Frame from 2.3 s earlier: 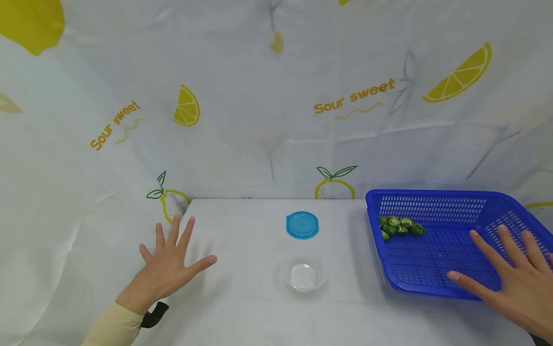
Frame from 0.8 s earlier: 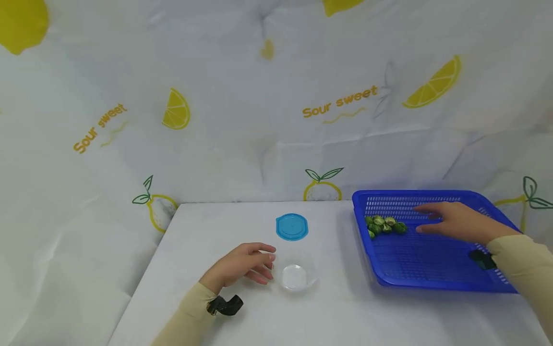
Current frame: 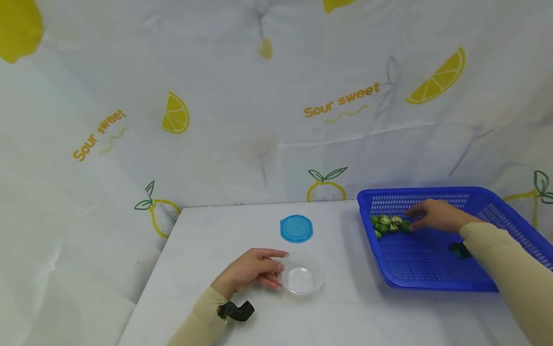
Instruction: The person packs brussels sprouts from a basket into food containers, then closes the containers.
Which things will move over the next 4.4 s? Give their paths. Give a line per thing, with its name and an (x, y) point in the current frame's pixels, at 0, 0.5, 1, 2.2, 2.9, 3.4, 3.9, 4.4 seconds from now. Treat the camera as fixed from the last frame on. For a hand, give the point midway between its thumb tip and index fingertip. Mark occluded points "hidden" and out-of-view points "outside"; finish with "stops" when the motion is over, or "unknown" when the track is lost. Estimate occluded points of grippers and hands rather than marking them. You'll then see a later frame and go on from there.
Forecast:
green brussels sprout: (407, 227) (406, 227) (408, 228) (410, 227) (328, 235) (301, 254) (295, 263) (292, 267)
right hand: (417, 224) (415, 227) (418, 229) (416, 228) (334, 239) (307, 256) (301, 266) (298, 270)

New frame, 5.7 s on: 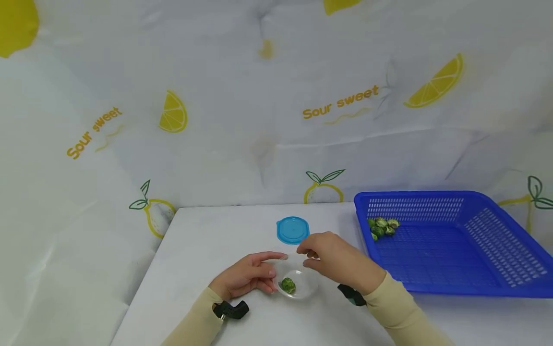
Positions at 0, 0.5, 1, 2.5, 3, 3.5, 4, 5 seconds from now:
pale green brussels sprout: (393, 224) (393, 224) (393, 224) (395, 225) (400, 223) (389, 216) (332, 230) (289, 264)
right hand: (309, 262) (381, 224) (406, 226) (405, 228) (407, 224) (395, 219) (336, 234) (293, 268)

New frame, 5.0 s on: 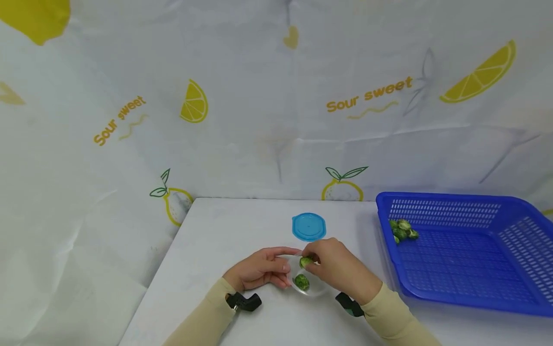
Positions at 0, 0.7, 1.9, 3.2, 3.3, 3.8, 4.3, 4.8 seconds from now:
right hand: (310, 266) (309, 269) (342, 254) (423, 235) (423, 236) (423, 236) (424, 237) (430, 243)

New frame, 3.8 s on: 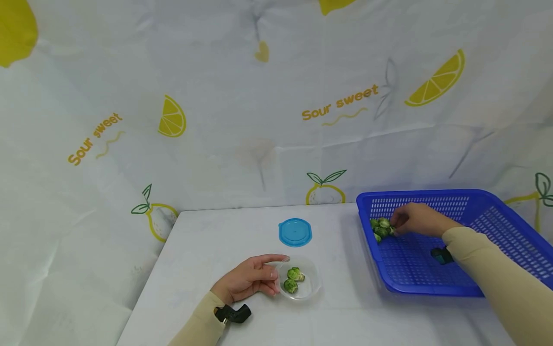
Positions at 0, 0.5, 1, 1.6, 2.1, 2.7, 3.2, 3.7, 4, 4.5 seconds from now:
small green brussels sprout: (394, 231) (394, 231) (401, 234) (376, 227) (328, 236) (302, 268) (299, 278) stops
right hand: (402, 233) (403, 233) (408, 238) (380, 230) (334, 241) (306, 273) (304, 284) (304, 288) stops

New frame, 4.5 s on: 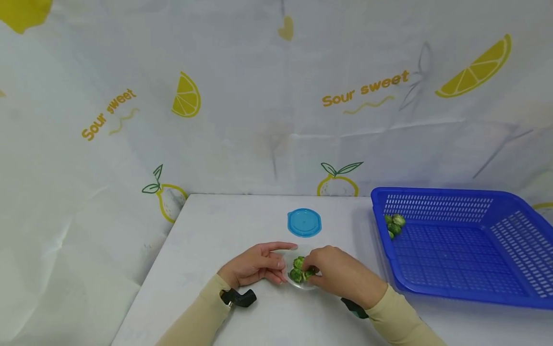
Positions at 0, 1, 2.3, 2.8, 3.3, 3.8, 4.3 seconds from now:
green brussels sprout: (395, 229) (395, 229) (395, 229) (395, 227) (397, 228) (405, 224) (405, 225)
right hand: (314, 282) (341, 257) (403, 230) (403, 228) (404, 230) (413, 227) (410, 227)

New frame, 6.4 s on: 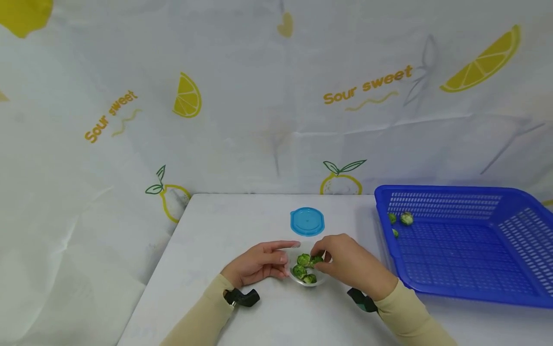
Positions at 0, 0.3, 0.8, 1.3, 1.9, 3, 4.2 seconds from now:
right hand: (321, 266) (321, 268) (322, 264) (320, 259) (326, 252) (419, 217) (415, 224)

